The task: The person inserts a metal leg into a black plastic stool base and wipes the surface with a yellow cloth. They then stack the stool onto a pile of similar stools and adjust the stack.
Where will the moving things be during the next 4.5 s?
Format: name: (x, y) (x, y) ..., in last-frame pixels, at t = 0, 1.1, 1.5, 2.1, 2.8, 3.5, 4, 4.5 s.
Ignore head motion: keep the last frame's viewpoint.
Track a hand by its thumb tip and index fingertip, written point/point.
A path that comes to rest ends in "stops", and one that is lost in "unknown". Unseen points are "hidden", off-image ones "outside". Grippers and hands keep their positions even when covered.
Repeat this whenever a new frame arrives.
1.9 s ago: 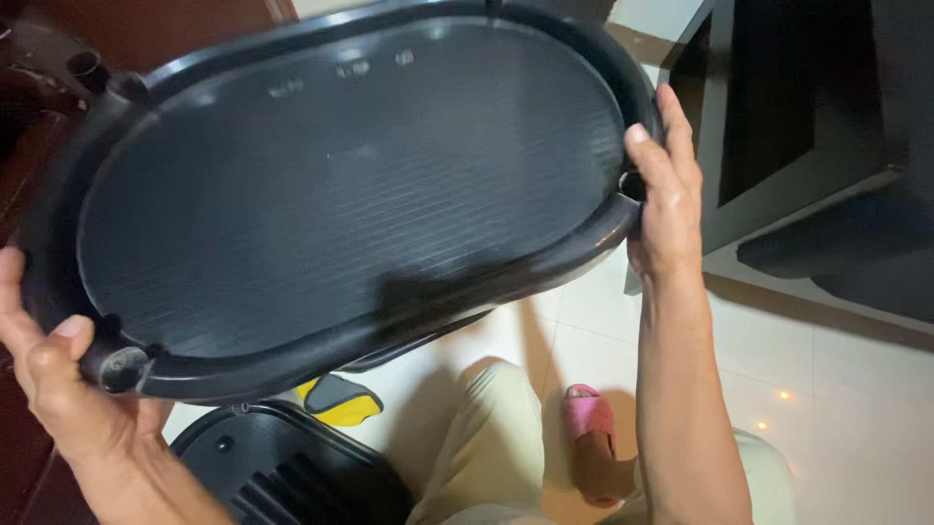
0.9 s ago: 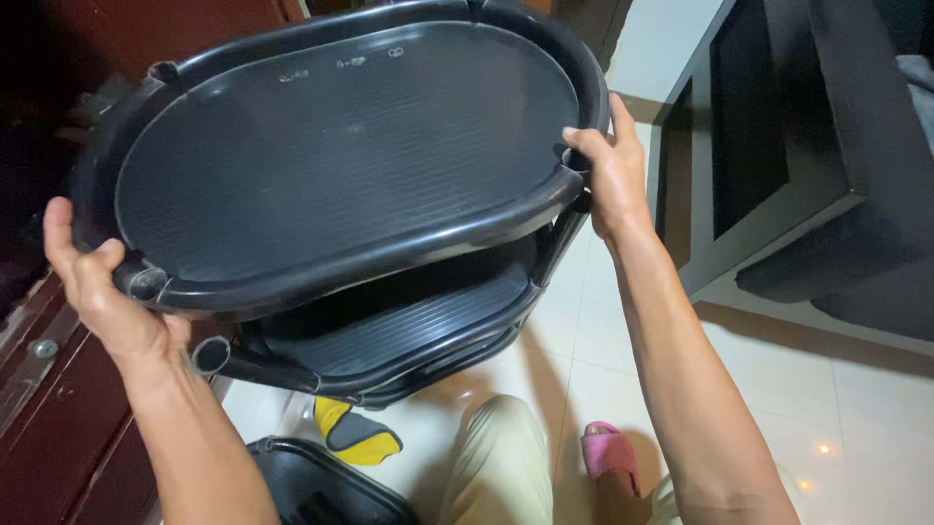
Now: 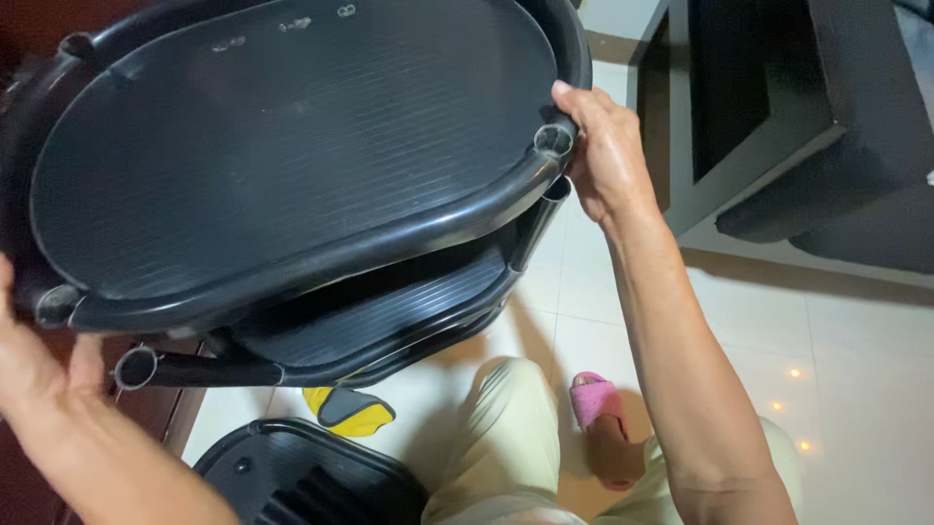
black oval plastic tray: (292, 146) (301, 160) (301, 156) (287, 164) (298, 169) (292, 175) (306, 156) (316, 157)
left hand: (0, 268)/(27, 252) (42, 334)/(71, 308) (37, 330)/(62, 306) outside (17, 373)/outside (43, 407)/(8, 377) (330, 338)/(287, 295) (329, 333)/(297, 297)
right hand: (565, 87)/(558, 108) (586, 79)/(575, 98) (584, 78)/(582, 103) (573, 66)/(550, 79) (555, 53)/(538, 63) (575, 98)/(546, 99) (569, 103)/(558, 111) (575, 100)/(555, 108)

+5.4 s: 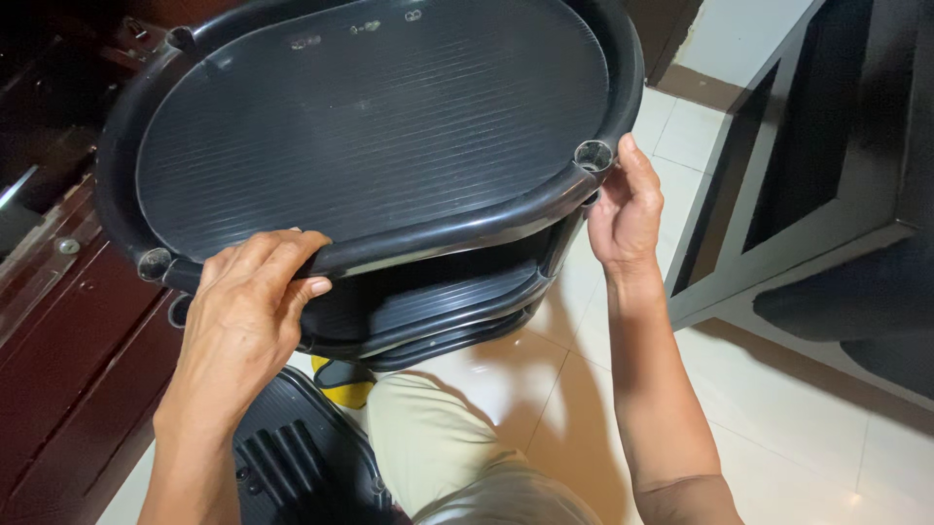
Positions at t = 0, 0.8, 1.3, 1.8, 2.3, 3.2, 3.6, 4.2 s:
black oval plastic tray: (372, 124) (373, 124) (379, 91) (363, 36) outside (323, 18) (361, 31) (376, 45)
left hand: (329, 278)/(317, 239) (331, 282)/(323, 242) (324, 234)/(319, 185) (291, 198)/(300, 150) (169, 187)/(181, 129) (472, 238)/(480, 161) (496, 220)/(508, 159) (511, 223)/(522, 170)
right hand: (631, 142)/(611, 146) (641, 143)/(619, 150) (665, 114)/(640, 118) (649, 117)/(636, 121) (591, 135)/(568, 133) (567, 195)/(547, 207) (533, 247)/(535, 230) (516, 313)/(546, 246)

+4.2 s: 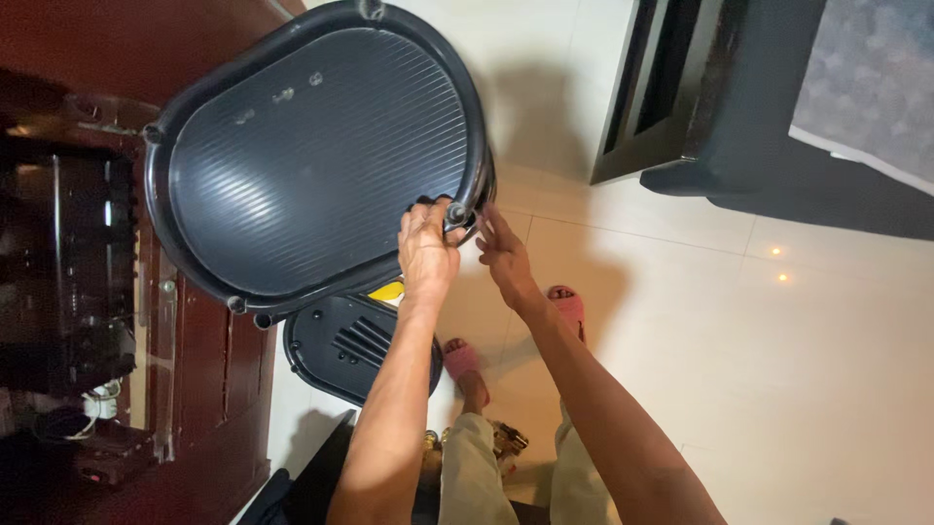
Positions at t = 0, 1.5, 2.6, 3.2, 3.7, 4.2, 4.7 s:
black oval plastic tray: (318, 160) (340, 150) (333, 164) (330, 170) (339, 164) stops
left hand: (458, 232)/(448, 200) (459, 235)/(464, 202) (467, 242)/(460, 211) (465, 240)/(458, 210) (472, 242)/(463, 217) (480, 245)/(470, 219) (484, 244)/(469, 214)
right hand: (488, 261)/(489, 205) (486, 259)/(479, 214) (494, 247)/(483, 219) (498, 249)/(486, 226) (501, 251)/(488, 227) (503, 245)/(491, 224) (508, 245)/(491, 220)

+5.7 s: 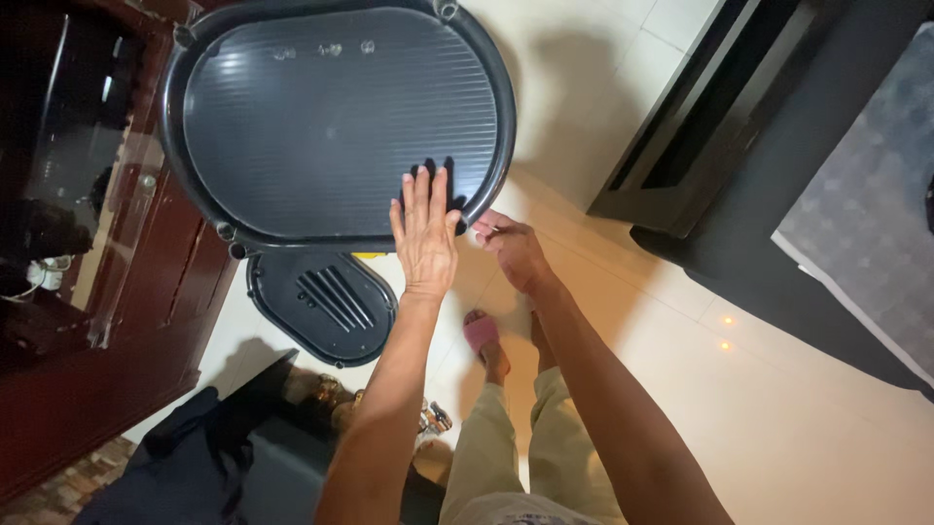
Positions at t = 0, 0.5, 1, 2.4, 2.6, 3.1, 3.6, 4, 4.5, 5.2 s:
black oval plastic tray: (339, 122) (338, 130) (341, 133) (346, 145) (353, 155) (356, 176) (364, 210) (368, 232) (379, 248) (367, 236)
left hand: (457, 213)/(442, 174) (469, 227)/(456, 188) (462, 241)/(458, 214) (489, 233)/(472, 211) (498, 244)/(480, 223) (493, 253)/(469, 234) (481, 268)/(466, 246) (484, 280)/(457, 257) (481, 269)/(465, 251) (488, 271)/(466, 250)
right hand: (489, 244)/(477, 213) (489, 247)/(477, 216) (487, 230)/(477, 225) (486, 238)/(480, 221) (492, 247)/(484, 226) (489, 248)/(482, 234) (478, 247)/(478, 221) (467, 241)/(464, 226) (480, 246)/(462, 232) (504, 214)/(469, 207)

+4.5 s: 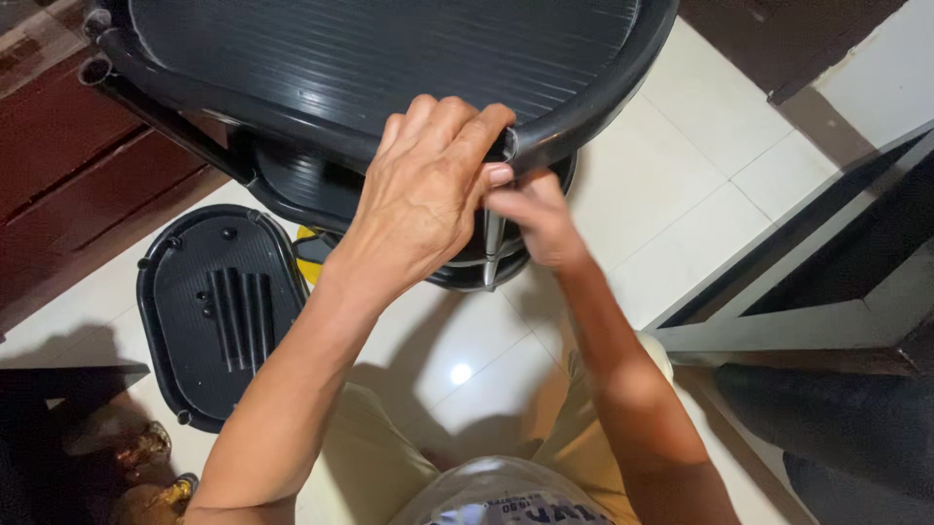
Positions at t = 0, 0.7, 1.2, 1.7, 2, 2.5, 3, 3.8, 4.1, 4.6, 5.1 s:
black oval plastic tray: (379, 36) (375, 17) (360, 1) (389, 5) (394, 33) (358, 44) (337, 44) (358, 43) (356, 49) (340, 52) (337, 59)
left hand: (505, 170)/(508, 115) (516, 177)/(516, 103) (517, 163)/(516, 88) (518, 177)/(513, 100) (535, 162)/(527, 95) (504, 72)/outside (458, 13)/outside (486, 73)/(490, 29) (501, 183)/(485, 119) (502, 149)/(493, 118) (510, 49)/outside
right hand: (498, 186)/(484, 159) (557, 165)/(506, 150) (546, 173)/(519, 164) (563, 175)/(523, 186) (563, 166)/(523, 160) (544, 161)/(502, 128) (552, 157)/(506, 131) (551, 161)/(511, 137) (553, 157)/(506, 138) (560, 148)/(511, 137) (557, 151)/(513, 133)

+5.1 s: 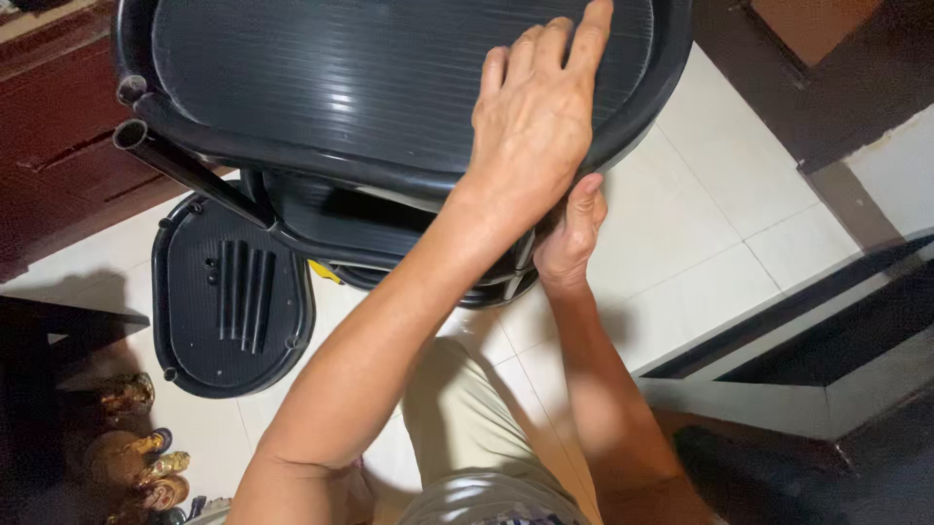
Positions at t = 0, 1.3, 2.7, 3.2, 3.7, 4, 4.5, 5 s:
left hand: (577, 77)/outside (550, 196)/(547, 130) (580, 170)/(573, 125) (537, 57)/(547, 33) (564, 49)/(590, 4) (569, 78)/outside (549, 127)/(561, 84) (576, 184)/(570, 127)
right hand: (599, 180)/(557, 155) (568, 189)/(551, 163) (600, 167)/(551, 188) (608, 170)/(556, 150) (605, 169)/(553, 148) (603, 169)/(555, 141) (604, 173)/(553, 148) (583, 181)/(543, 190)

